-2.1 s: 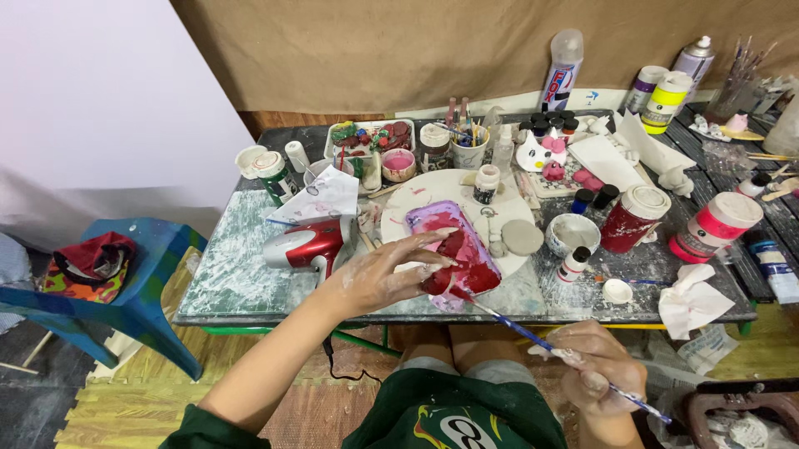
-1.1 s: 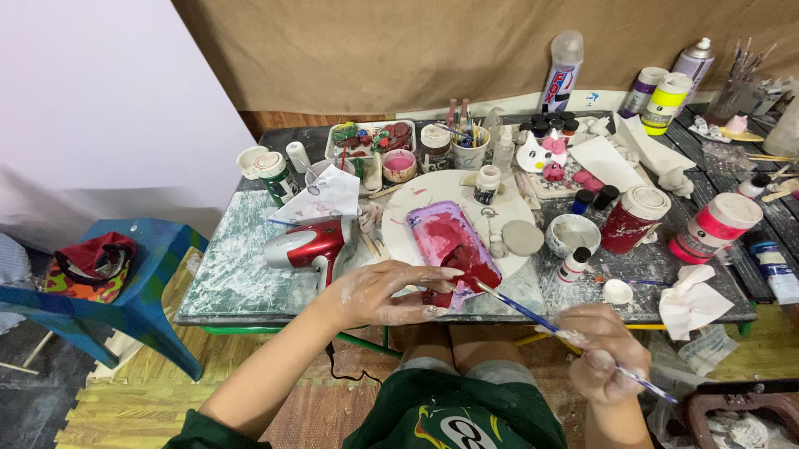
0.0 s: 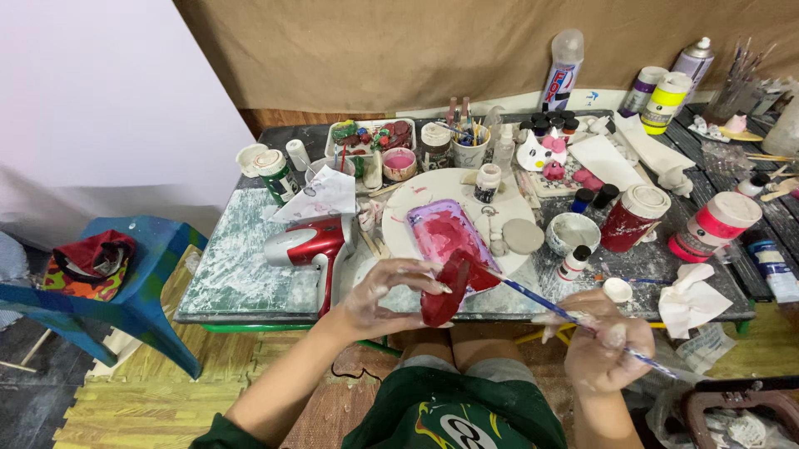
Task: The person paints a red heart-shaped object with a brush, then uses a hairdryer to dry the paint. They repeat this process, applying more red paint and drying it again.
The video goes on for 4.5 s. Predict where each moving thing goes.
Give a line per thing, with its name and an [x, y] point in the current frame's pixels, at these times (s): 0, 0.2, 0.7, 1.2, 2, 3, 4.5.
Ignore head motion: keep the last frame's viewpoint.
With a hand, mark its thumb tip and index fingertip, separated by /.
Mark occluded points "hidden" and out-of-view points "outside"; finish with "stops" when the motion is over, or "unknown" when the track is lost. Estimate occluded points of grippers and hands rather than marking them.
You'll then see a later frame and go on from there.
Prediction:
red heart-shaped dish: [446, 288] [441, 285] [442, 274] [436, 264] [352, 272] [242, 314] [379, 281]
blue-handled paintbrush: [582, 324] [587, 298] [590, 335] [558, 316] [512, 279] [489, 264] hidden
red and silver hairdryer: [312, 243] [312, 243] [312, 243] [312, 243] [312, 243] [312, 241] [506, 249]
left hand: [426, 327]/[395, 288] [432, 330]/[360, 238] [436, 316]/[372, 226] [429, 308]/[383, 226] [331, 301]/[326, 246] [264, 342]/[181, 325] [362, 294]/[339, 242]
right hand: [615, 334]/[606, 337] [645, 313]/[627, 319] [631, 342]/[618, 341] [582, 313]/[565, 317] [502, 281]/[496, 263] [324, 272]/[345, 262] [505, 297]/[530, 269]

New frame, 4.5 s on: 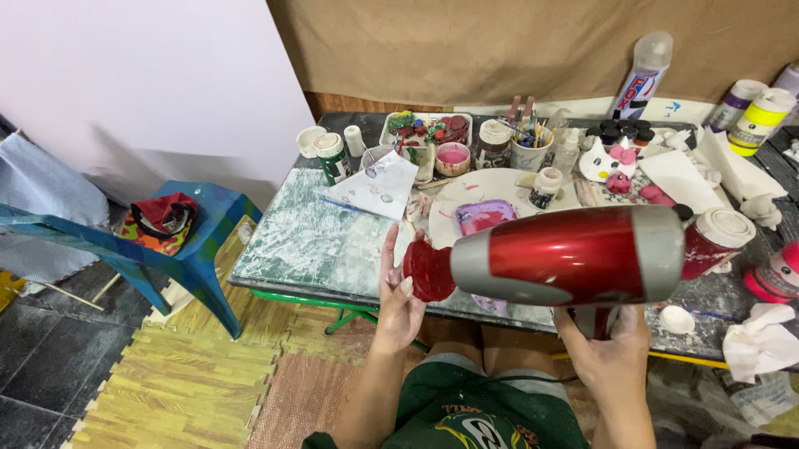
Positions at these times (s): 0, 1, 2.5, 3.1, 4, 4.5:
red heart-shaped dish: [428, 271] [419, 273] [425, 275] [373, 276] [363, 254] [466, 265]
red and silver hairdryer: [568, 257] [509, 261] [526, 287] [534, 222] [369, 220] [373, 219]
left hand: [412, 281]/[393, 226] [393, 271]/[412, 234] [396, 272]/[421, 244] [330, 280]/[357, 235] [363, 272]/[320, 227] [472, 291]/[451, 237]
right hand: [558, 307]/[591, 282] [551, 307]/[580, 268] [578, 309]/[596, 272] [528, 287]/[564, 242] [397, 263]/[401, 237] [463, 300]/[477, 234]

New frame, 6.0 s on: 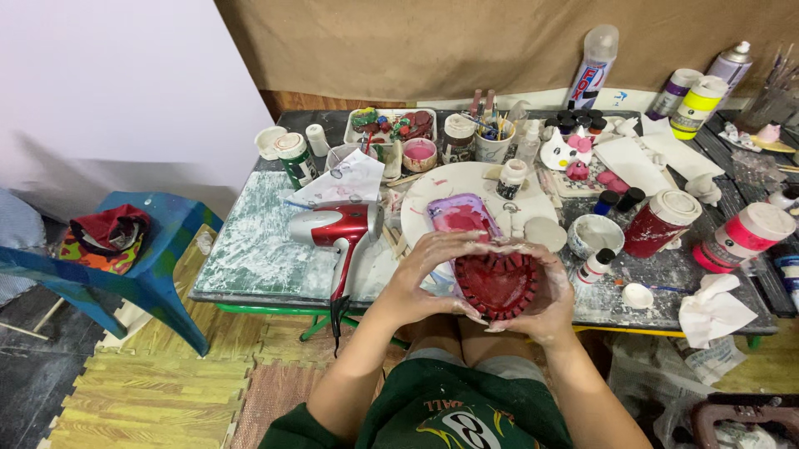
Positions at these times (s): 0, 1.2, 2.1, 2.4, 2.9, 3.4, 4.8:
red heart-shaped dish: [496, 282] [477, 285] [462, 288] [455, 282] [449, 263] [416, 260] [438, 271]
left hand: [469, 314]/[471, 247] [453, 322]/[448, 259] [446, 318]/[427, 300] [443, 318]/[412, 274] [451, 298]/[410, 251] [422, 288]/[368, 240] [442, 293]/[397, 255]
right hand: [489, 327]/[519, 251] [481, 323]/[517, 269] [485, 339]/[541, 281] [530, 322]/[535, 242] [501, 310]/[503, 250] [540, 305]/[512, 258] [474, 335]/[488, 327]

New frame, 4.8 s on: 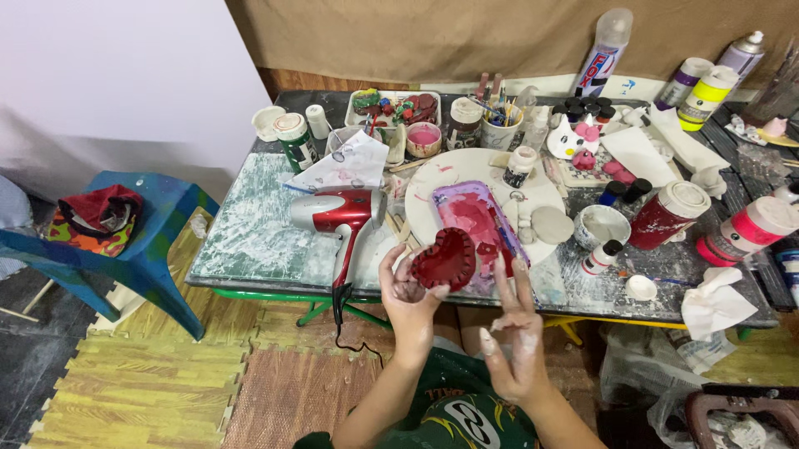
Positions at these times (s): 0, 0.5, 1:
left hand: [449, 285]/[403, 245] [443, 279]/[392, 242] [443, 281]/[415, 232]
right hand: [484, 329]/[498, 320] [540, 304]/[544, 289] [611, 297]/[588, 296]

